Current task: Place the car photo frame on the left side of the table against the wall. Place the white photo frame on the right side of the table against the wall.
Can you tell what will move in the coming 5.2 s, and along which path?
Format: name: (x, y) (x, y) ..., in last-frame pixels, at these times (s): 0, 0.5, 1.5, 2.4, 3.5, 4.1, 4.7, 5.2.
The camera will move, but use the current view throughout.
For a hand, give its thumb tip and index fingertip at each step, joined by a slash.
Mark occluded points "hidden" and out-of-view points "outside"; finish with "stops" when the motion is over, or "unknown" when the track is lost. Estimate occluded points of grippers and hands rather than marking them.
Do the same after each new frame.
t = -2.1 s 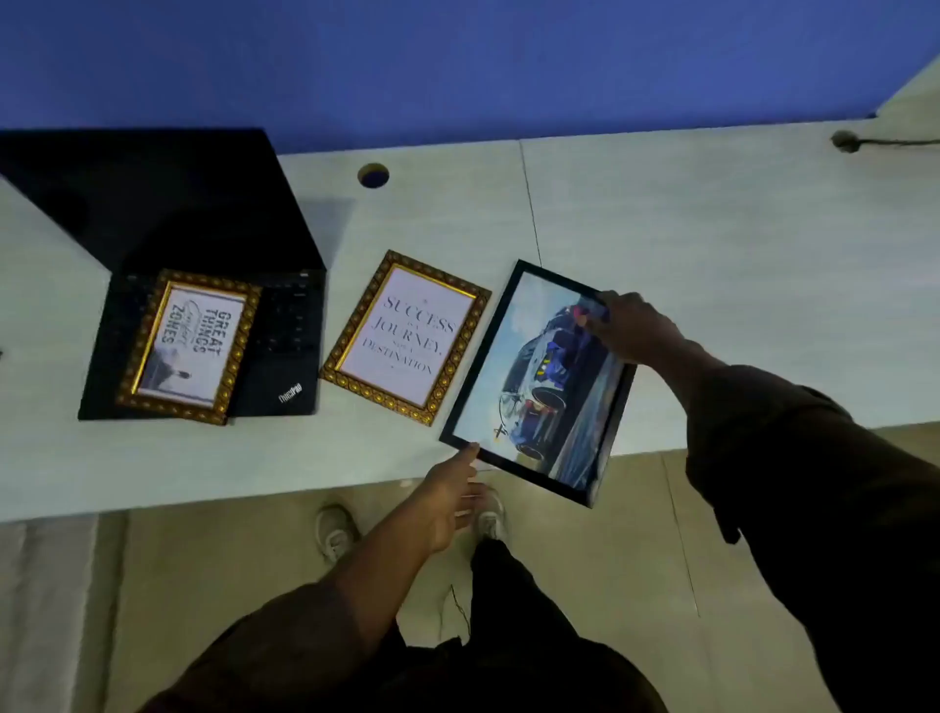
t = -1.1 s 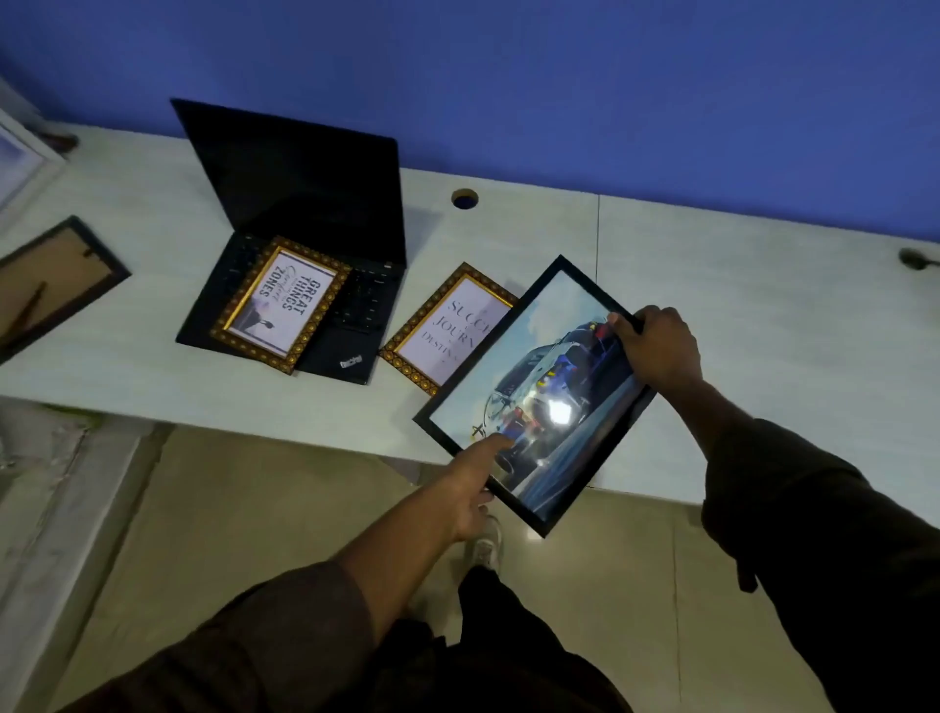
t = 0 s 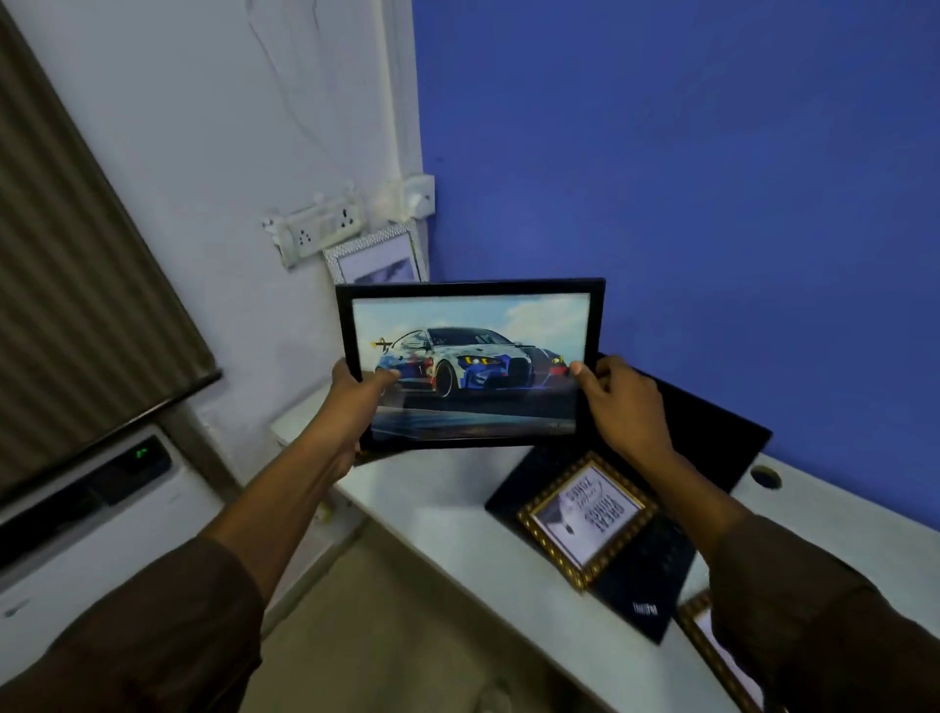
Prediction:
black-framed car photo: (473, 363) (478, 276) (545, 344) (542, 327) (529, 317) stops
white patterned "Small Steps" frame: (379, 265) (379, 265) (379, 265) (379, 265) (394, 316) (443, 301) (512, 313) (540, 401)
left hand: (398, 367)/(379, 359) (418, 275)/(402, 254) (494, 298)/(486, 291) (466, 313)/(449, 317) (357, 329)/(357, 338) (386, 303)/(395, 301) (473, 265)/(478, 275) (549, 338)/(536, 340)
right hand: (574, 361)/(591, 379) (557, 243)/(576, 248) (559, 319)/(588, 332) (554, 296)/(578, 305) (423, 270)/(426, 271) (485, 258)/(489, 254) (622, 278)/(622, 286) (579, 349)/(591, 344)

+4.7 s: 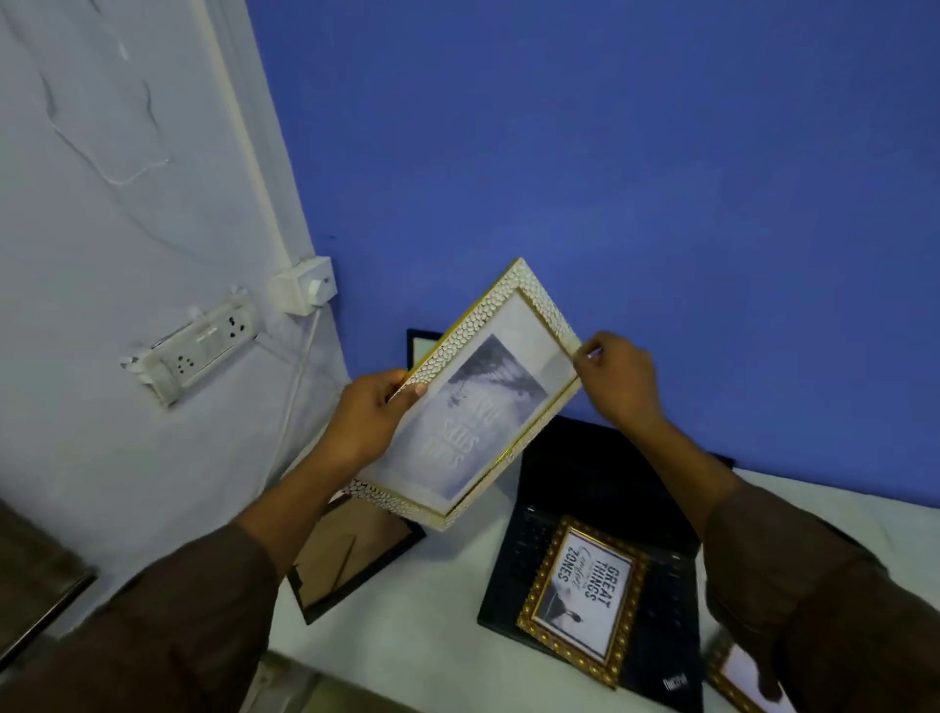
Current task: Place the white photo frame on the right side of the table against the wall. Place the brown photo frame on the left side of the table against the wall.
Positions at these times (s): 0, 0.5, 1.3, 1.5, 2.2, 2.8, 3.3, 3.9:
white patterned "Small Steps" frame: (463, 404) (534, 520) (753, 508) (813, 466) (840, 438) (771, 444) stops
brown-gold "Success" frame: (742, 679) (742, 679) (742, 679) (742, 679) (742, 679) (742, 679) (742, 679) (764, 685)
left hand: (420, 381)/(427, 389) (550, 476)/(531, 476) (667, 599)/(649, 587) (777, 542)/(756, 523) (864, 439)/(817, 419) (801, 439)/(779, 423) (802, 504)/(750, 487) (778, 638)/(738, 638)
right hand: (580, 357)/(580, 364) (585, 481)/(589, 462) outside outside outside (905, 469)/(902, 473) (911, 542)/(917, 544) (891, 699)/outside

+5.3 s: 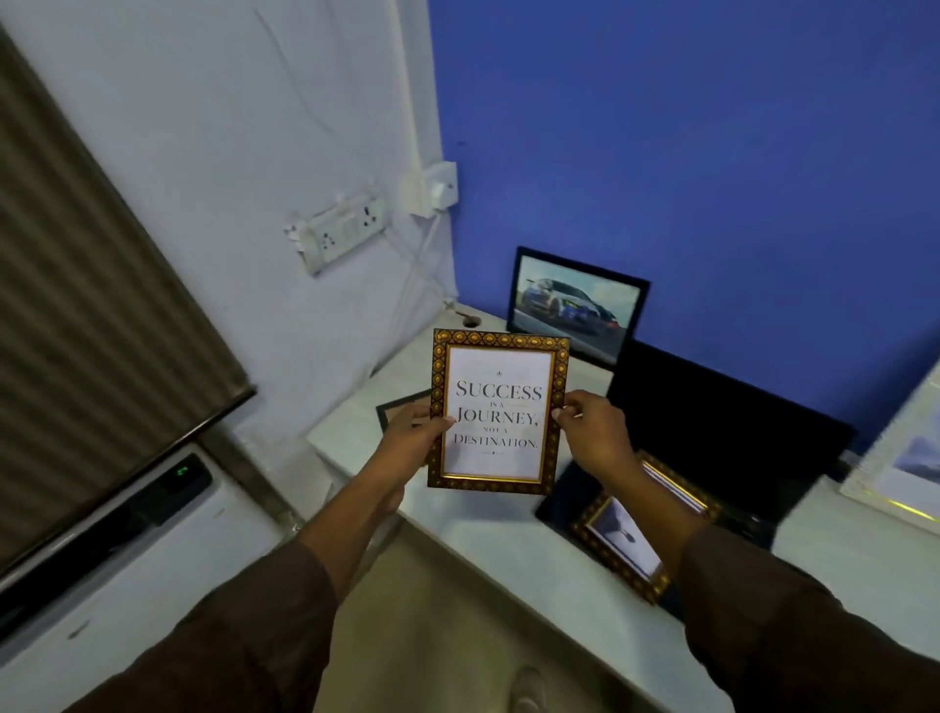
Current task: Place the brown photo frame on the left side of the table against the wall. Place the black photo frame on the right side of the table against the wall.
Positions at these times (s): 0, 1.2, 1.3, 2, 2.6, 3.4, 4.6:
brown-gold "Success" frame: (496, 412) (397, 325) (395, 325) (395, 333) (404, 337) stops
dark "Stay Focused" frame: (399, 412) (399, 412) (399, 412) (399, 412) (433, 419) (442, 377) (793, 501)
left hand: (453, 414)/(447, 413) (382, 326)/(379, 322) (380, 326)/(379, 320) (379, 342)/(367, 344) (388, 404)/(369, 429) (431, 387)/(418, 386) (729, 497)/(764, 484)
right hand: (557, 409)/(553, 408) (436, 310)/(434, 313) (430, 311)/(429, 316) (424, 319)/(420, 320) (458, 374)/(473, 365) (471, 346)/(471, 359) (921, 500)/(877, 517)

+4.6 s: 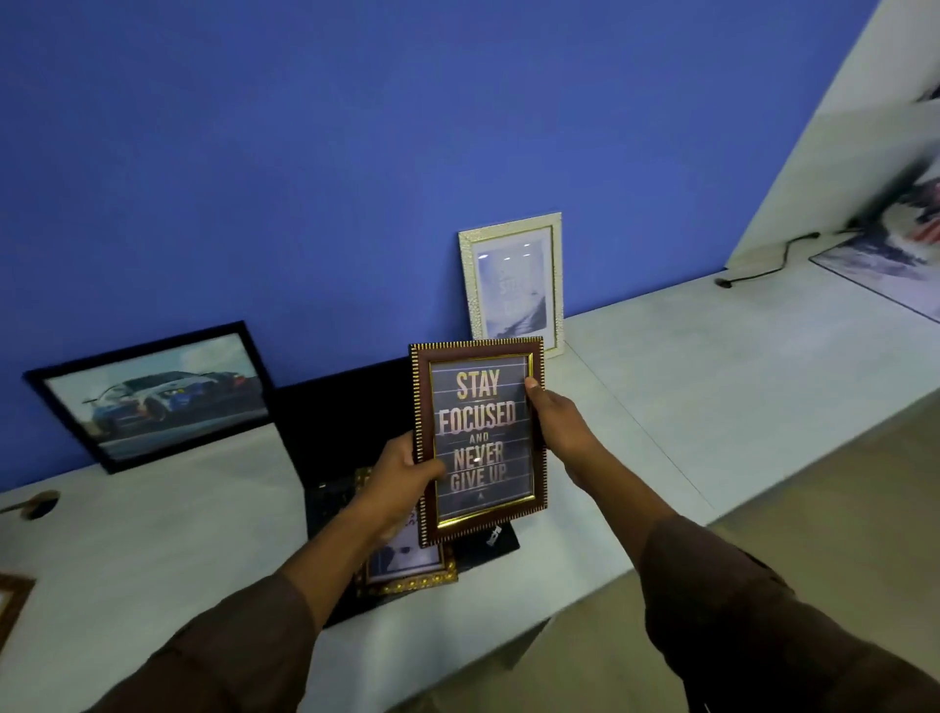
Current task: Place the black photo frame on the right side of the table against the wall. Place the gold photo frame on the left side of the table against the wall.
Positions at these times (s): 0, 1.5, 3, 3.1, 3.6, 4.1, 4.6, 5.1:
dark "Stay Focused" frame: (479, 437) (573, 385) (563, 393) (563, 393) (563, 393) (563, 393) (563, 393) hidden
gold "Great Things" frame: (404, 551) (404, 551) (404, 551) (406, 522) (389, 540) (306, 559) (194, 590) (141, 604)
left hand: (447, 471)/(457, 442) (527, 362)/(551, 376) (335, 548)/(346, 559) (348, 547)/(366, 551) (335, 531)/(318, 555) (218, 589)/(230, 603) (43, 662)/(147, 619) outside/(66, 618)
right hand: (526, 377)/(516, 399) (621, 359)/(594, 369) (447, 503)/(447, 518) (443, 507)/(438, 517) (420, 511)/(410, 502) (319, 482)/(312, 485) (217, 493)/(204, 505) (133, 508)/(122, 524)

